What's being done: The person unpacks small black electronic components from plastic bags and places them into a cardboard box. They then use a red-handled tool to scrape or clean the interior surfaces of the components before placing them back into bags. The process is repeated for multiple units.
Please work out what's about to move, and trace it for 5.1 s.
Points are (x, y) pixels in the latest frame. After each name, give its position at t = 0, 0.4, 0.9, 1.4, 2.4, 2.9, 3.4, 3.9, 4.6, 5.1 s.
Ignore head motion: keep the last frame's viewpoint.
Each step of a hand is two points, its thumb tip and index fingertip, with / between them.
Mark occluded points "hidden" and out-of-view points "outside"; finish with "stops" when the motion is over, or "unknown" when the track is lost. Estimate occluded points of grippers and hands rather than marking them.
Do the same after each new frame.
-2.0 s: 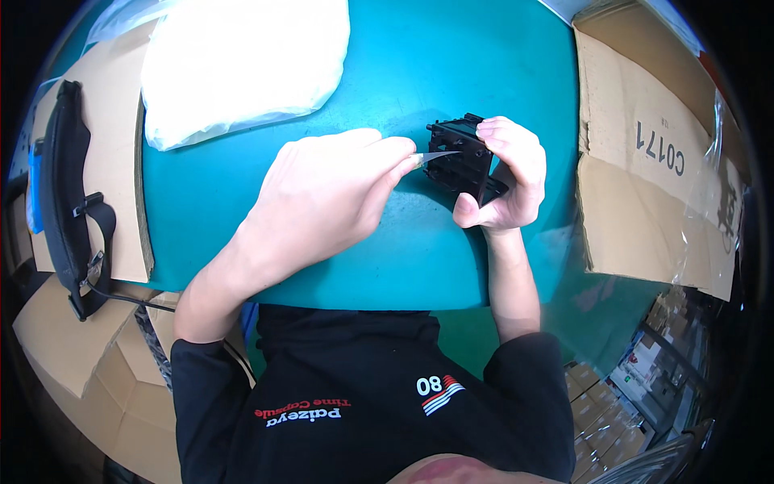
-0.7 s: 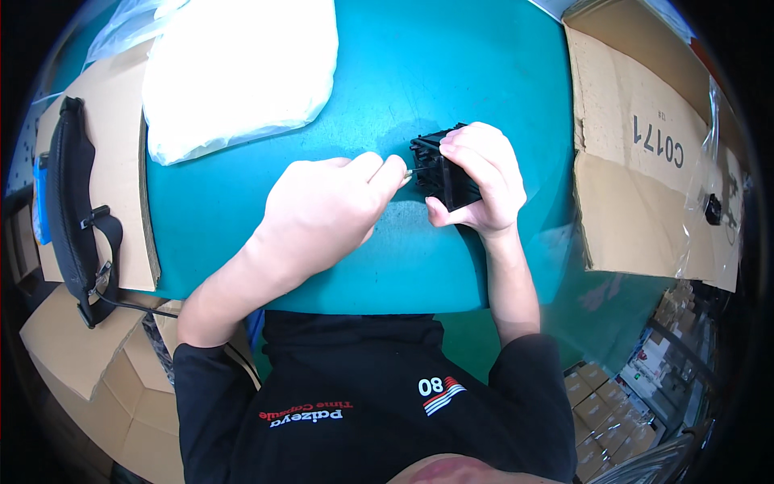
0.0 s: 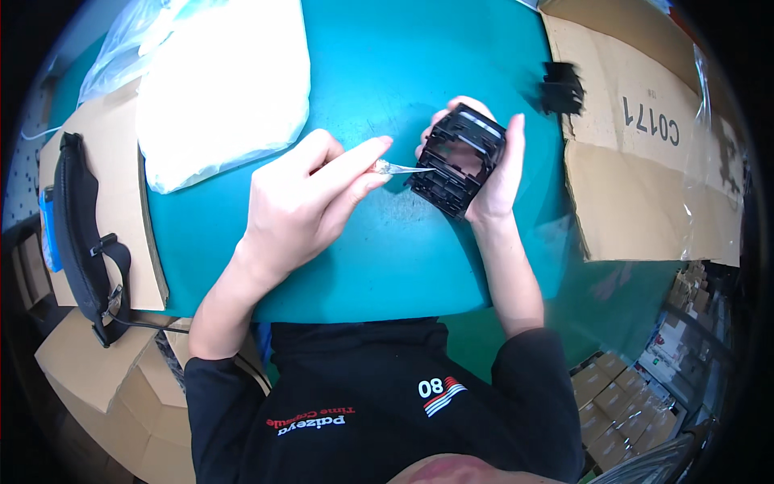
black plastic housing: (458, 160) (437, 170) (431, 174) (428, 182) (414, 169) (414, 205) (412, 209) (412, 212) stops
red-handled scraping knife: (385, 167) (398, 190) (394, 192) (398, 196) (314, 171) (345, 223) (351, 220) (348, 215) (338, 221) (342, 224)
left hand: (366, 174)/(382, 138) (385, 199)/(403, 165) (385, 203)/(392, 174) (388, 202)/(390, 176) (380, 221)/(359, 115) (360, 238)/(389, 194) (357, 241)/(385, 200) (360, 234)/(382, 192) (362, 227)/(391, 190) (357, 234)/(394, 196)
right hand: (521, 113)/(452, 100) (491, 107)/(409, 114) (486, 108)/(405, 120) (471, 113)/(399, 130) (405, 211)/(445, 132) (397, 238)/(438, 151) (397, 253)/(432, 158) (394, 248)/(434, 163) (394, 249)/(445, 163) (395, 259)/(442, 164)

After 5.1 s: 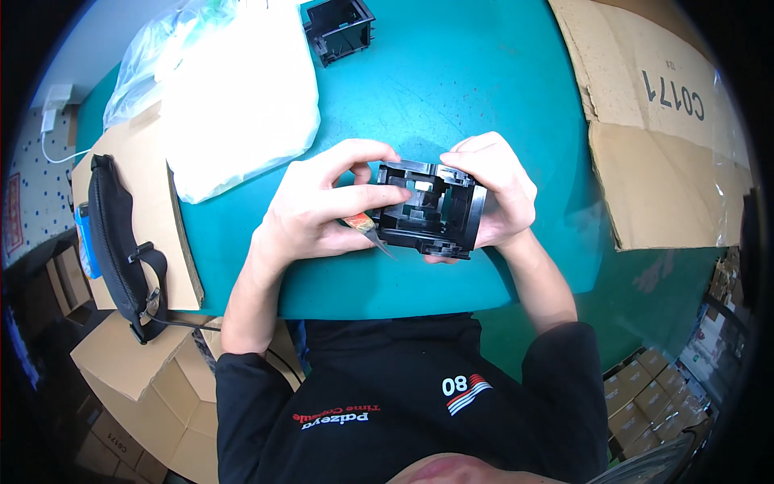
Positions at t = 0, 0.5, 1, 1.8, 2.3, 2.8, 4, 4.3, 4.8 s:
black plastic housing: (429, 209) (430, 206) (432, 204) (384, 107) (357, 54) stops
black plastic housing: (339, 30) (339, 30) (339, 30) (357, 4) (494, 88) (471, 137) (436, 158) stops
red-handled scraping knife: (359, 223) (353, 236) (365, 232) (365, 149) (346, 116) (362, 163) (389, 184) stops
left hand: (377, 231)/(407, 192) (384, 240)/(401, 196) (385, 219)/(402, 185) (361, 135)/(361, 118) (337, 96)/(343, 58) (366, 159)/(370, 114) (387, 190)/(377, 179) (380, 194)/(384, 171) (380, 192)/(386, 171)
right hand: (412, 254)/(448, 156) (411, 255)/(451, 155) (416, 228)/(449, 153) (366, 22)/(374, 3) (445, 100)/(484, 95) (442, 181)/(456, 104) (406, 199)/(428, 130) stops

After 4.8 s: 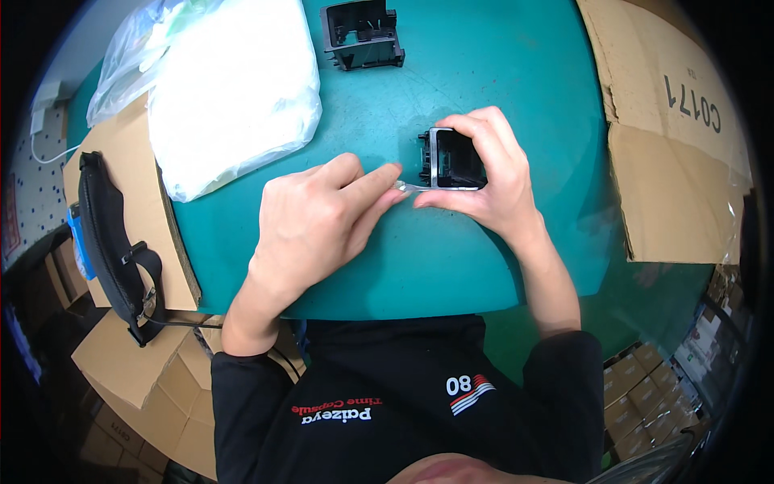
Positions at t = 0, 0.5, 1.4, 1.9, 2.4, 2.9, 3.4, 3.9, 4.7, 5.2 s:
black plastic housing: (452, 160) (451, 159) (451, 159) (455, 160) (456, 159) (448, 163) (437, 208) (442, 214) (440, 198) (431, 205)
red-handled scraping knife: (399, 186) (398, 185) (405, 180) (400, 158) (399, 133) (376, 124) (418, 159) (421, 168) (389, 189) (399, 190)
left hand: (388, 191)/(395, 169) (389, 193)/(393, 170) (390, 189)/(392, 171) (394, 164)/(390, 150) (394, 140)/(387, 128) (370, 130)/(357, 130) (401, 168)/(418, 143) (401, 177)/(419, 150) (409, 197)/(412, 156) (416, 190)/(413, 167)
right hand: (415, 197)/(444, 126) (414, 196)/(444, 128) (412, 198)/(442, 127) (413, 195)/(446, 126) (413, 194)/(450, 129) (418, 190)/(445, 120) (460, 268)/(446, 137) (477, 280)/(448, 140) (444, 261)/(455, 142) (412, 247)/(433, 152)

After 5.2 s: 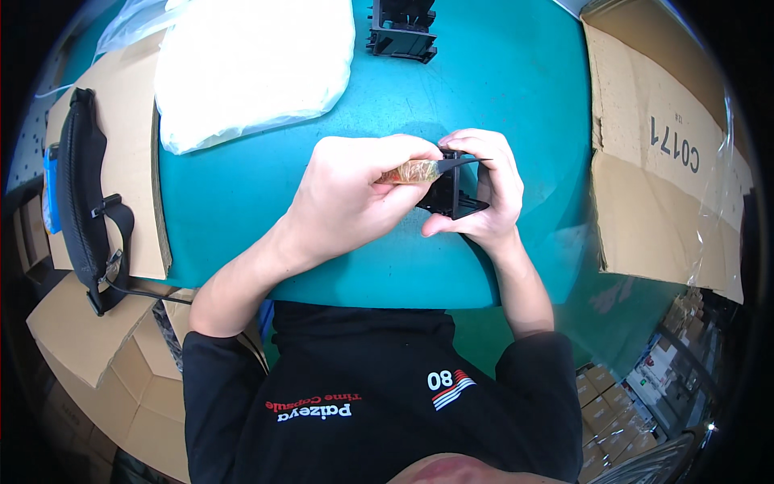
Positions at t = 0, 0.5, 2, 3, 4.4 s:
black plastic housing: (453, 185) (460, 180) (467, 169) (512, 151) (471, 172)
red-handled scraping knife: (412, 172) (405, 162) (424, 175) (417, 150) (434, 179)
left hand: (429, 175)/(430, 153) (422, 167)/(422, 149) (410, 186)/(407, 175) (402, 157)/(418, 124) (430, 190)/(428, 156)
right hand: (411, 232)/(449, 143) (424, 238)/(466, 140) (427, 223)/(462, 155) (584, 166)/(516, 106) (526, 142)/(441, 125)

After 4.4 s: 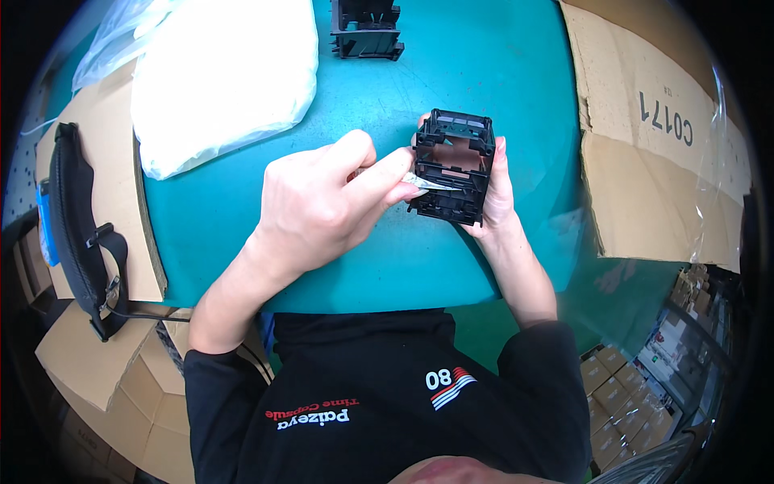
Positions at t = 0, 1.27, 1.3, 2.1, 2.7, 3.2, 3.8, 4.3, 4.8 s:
black plastic housing: (452, 167) (461, 187) (461, 191) (440, 200) (441, 203) (454, 183) (467, 127) (449, 100) (427, 89)
red-handled scraping knife: (411, 179) (379, 207) (379, 212) (378, 229) (372, 227) (364, 223) (319, 204) (356, 182) (364, 203)
left hand: (408, 191)/(402, 156) (398, 202)/(408, 144) (393, 199)/(410, 151) (379, 211)/(422, 182) (376, 217)/(408, 183) (410, 228)/(399, 154) (377, 157)/(367, 135) (368, 182)/(342, 173) (256, 80)/(249, 66)
right hand: (507, 131)/(418, 121) (433, 209)/(473, 136) (434, 206)/(473, 139) (415, 235)/(457, 148) (415, 227)/(459, 153) (435, 211)/(469, 137) (459, 166)/(492, 95) (444, 137)/(484, 84) (421, 119)/(448, 73)

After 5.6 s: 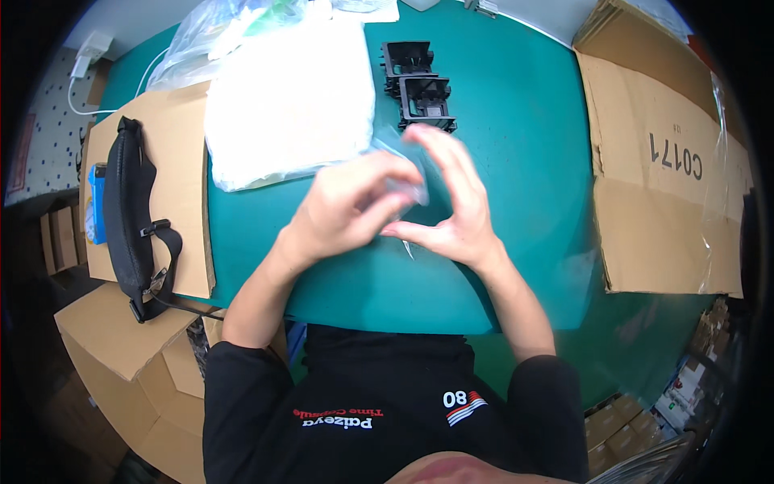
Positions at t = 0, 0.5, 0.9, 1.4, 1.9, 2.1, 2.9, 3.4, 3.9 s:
black plastic housing: (426, 103) (426, 103) (426, 103) (426, 103) (426, 103) (426, 103) (426, 103) (420, 135) (434, 167)
small clear plastic bag: (400, 169) (437, 162) (415, 162) (422, 170) (422, 187) (414, 196) (465, 134) (491, 127) (441, 119)
left hand: (401, 193)/(413, 180) (377, 165)/(385, 161) (412, 196)/(389, 193) (414, 195)/(393, 196) (415, 186)/(401, 143) (404, 184)/(396, 172) (429, 190)/(425, 103) (398, 164)/(409, 110) (403, 195)/(415, 142)
right hand: (386, 222)/(410, 137) (466, 138)/(457, 149) (369, 237)/(406, 199) (430, 185)/(446, 160) (432, 189)/(448, 192) (427, 195)/(450, 204) (496, 145)/(492, 100) (516, 128)/(511, 115) (485, 136)/(450, 136)

